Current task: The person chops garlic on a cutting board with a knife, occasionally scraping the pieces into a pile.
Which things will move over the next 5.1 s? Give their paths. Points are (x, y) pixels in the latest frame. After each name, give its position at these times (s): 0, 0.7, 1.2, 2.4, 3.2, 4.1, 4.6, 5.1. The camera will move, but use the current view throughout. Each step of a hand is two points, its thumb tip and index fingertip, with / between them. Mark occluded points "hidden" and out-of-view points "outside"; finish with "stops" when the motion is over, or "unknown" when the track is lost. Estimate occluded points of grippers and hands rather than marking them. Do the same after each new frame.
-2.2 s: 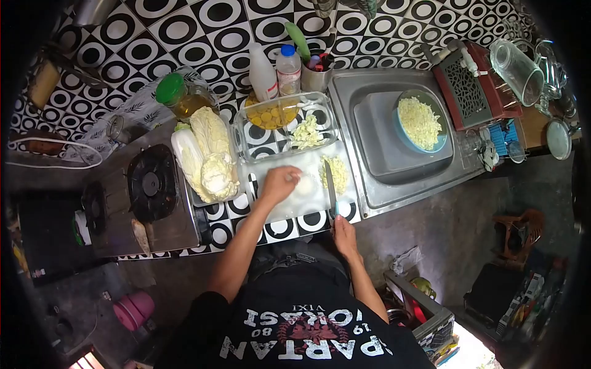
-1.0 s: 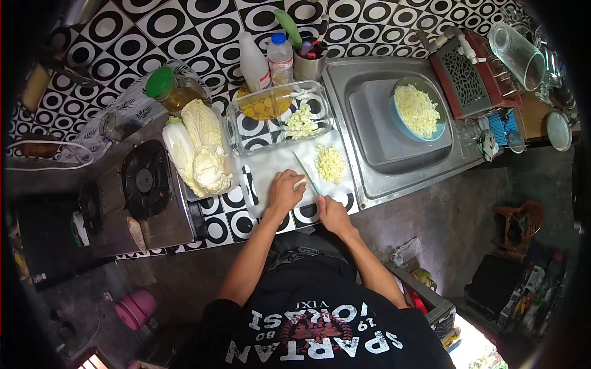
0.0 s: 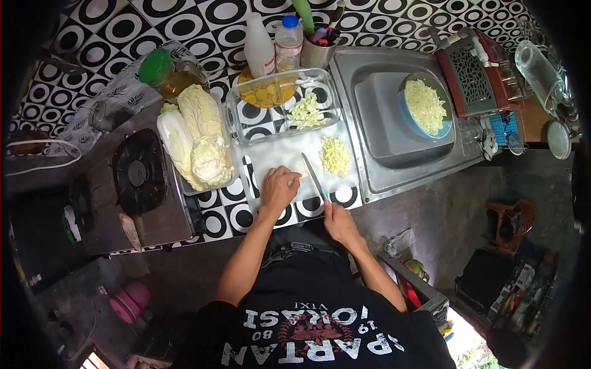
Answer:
knife with light blue handle: (316, 180) (311, 177) (307, 168) (315, 184) (316, 190) (312, 181) (304, 171) (301, 170)
right hand: (327, 201)/(329, 214) (320, 202)/(324, 212) (317, 192)/(320, 201) (331, 203)/(334, 212) (330, 213)/(334, 219) (323, 202)/(327, 213) (316, 192)/(322, 200) (313, 191)/(318, 199)

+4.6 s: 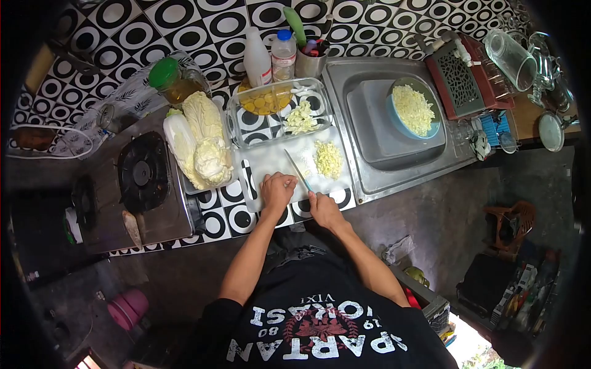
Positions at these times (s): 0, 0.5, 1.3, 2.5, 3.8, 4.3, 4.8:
knife with light blue handle: (299, 173) (296, 172) (298, 180) (295, 181) (294, 199) (328, 177) (338, 171)
peeled garlic clove: (295, 180) (293, 180) (290, 181) (290, 183) (277, 184) hidden hidden
left hand: (295, 182)/(294, 180) (293, 185)/(291, 180) (290, 184)/(290, 182) (289, 184)/(289, 182) (280, 186)/(278, 180) (285, 152)/(283, 146) (291, 121)/(289, 115)
right hand: (311, 192)/(316, 201) (308, 192)/(313, 201) (311, 200)/(316, 210) (307, 201)/(314, 209) (310, 214)/(317, 220) (339, 201)/(339, 210) (349, 196)/(347, 206)

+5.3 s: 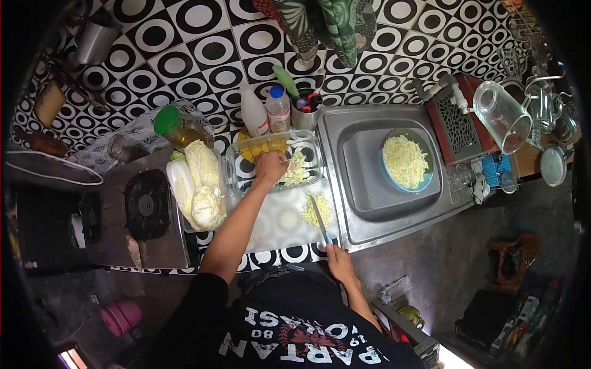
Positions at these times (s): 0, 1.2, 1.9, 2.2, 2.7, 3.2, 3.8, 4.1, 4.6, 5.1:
knife with light blue handle: (319, 220) (312, 225) (299, 234) (303, 235) (301, 231) (298, 229) (298, 232) (294, 222) stops
left hand: (287, 164)/(283, 161) (255, 173)/(256, 174) (286, 226)/(283, 221) (288, 228)/(288, 226) stops
right hand: (330, 245)/(331, 255) (323, 248)/(324, 254) (310, 255)/(316, 264) (313, 255)/(318, 263) (310, 252)/(314, 258) (308, 251)/(314, 258) (307, 253)/(311, 260) (303, 243)/(309, 250) stops

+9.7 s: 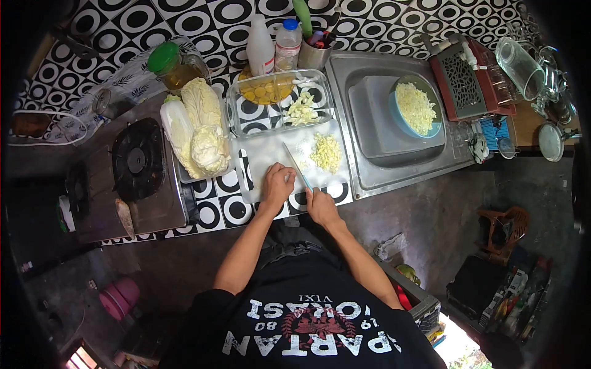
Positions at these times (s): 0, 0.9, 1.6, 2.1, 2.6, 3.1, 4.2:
knife with light blue handle: (296, 167) (300, 178) (297, 180) (320, 165) (340, 161) (329, 160) (321, 174)
peeled garlic clove: (295, 173) (295, 172) (275, 175) hidden hidden hidden hidden
left hand: (293, 174)/(292, 173) (291, 175)/(293, 173) (276, 181)/(276, 173) (284, 148)/(283, 140) (299, 121)/(298, 118) (258, 124)/(258, 124) (273, 131)/(273, 131)
right hand: (309, 189)/(315, 197) (306, 201)/(312, 209) (307, 203)/(313, 213) (331, 191)/(333, 199) (357, 184)/(357, 192) (348, 182)/(349, 191) (336, 200)/(337, 208)

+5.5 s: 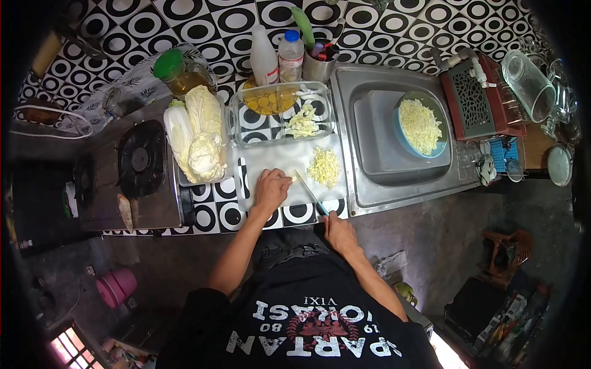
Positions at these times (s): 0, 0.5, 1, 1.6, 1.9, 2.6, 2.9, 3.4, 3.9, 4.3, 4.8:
knife with light blue handle: (311, 194) (308, 181) (305, 188) (304, 190) (300, 181) (298, 183) (296, 182) (299, 187) (296, 186) (292, 178) (290, 177)
right hand: (326, 218)/(333, 221) (321, 206)/(328, 208) (317, 213)/(324, 217) (316, 215)/(323, 217) (310, 206)/(317, 208) (309, 207)/(316, 211) (307, 207)/(314, 210) (309, 214)/(315, 216) (307, 211)/(314, 214) (303, 203)/(311, 206) (300, 202)/(307, 206)

